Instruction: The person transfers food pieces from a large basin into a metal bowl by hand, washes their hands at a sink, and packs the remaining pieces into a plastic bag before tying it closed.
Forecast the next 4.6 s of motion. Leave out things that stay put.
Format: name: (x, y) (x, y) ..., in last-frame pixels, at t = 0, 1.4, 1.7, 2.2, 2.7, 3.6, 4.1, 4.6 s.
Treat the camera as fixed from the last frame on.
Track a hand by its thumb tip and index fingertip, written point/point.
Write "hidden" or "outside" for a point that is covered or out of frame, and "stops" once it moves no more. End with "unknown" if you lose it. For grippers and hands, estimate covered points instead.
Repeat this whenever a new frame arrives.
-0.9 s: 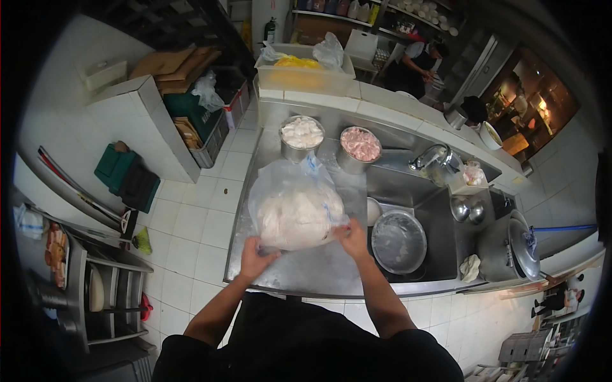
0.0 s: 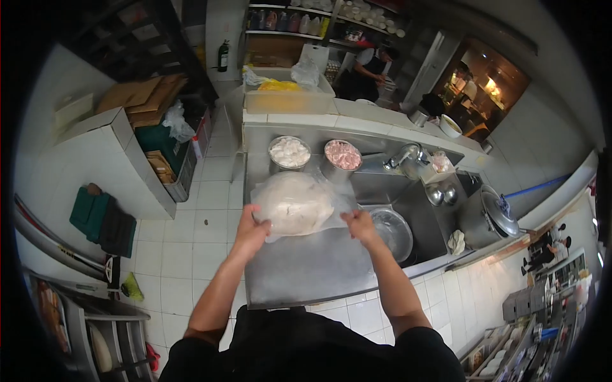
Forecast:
clear plastic bag of pale food pieces: (295, 204) (311, 256) (304, 255) (302, 251) (300, 250) (299, 255) (302, 253) (310, 262)
left hand: (268, 225)/(259, 212) (317, 240)/(318, 243) (293, 244)/(288, 243) (290, 243)/(280, 243) (272, 246)/(264, 247) (300, 235)/(289, 241) (292, 230)/(284, 236) (302, 256)/(303, 257)
right hand: (341, 218)/(347, 227) (329, 233)/(326, 229) (294, 231)/(293, 227) (330, 238)/(333, 237) (349, 243)/(349, 238) (313, 243)/(317, 246) (318, 253)/(321, 258) (307, 243)/(304, 240)

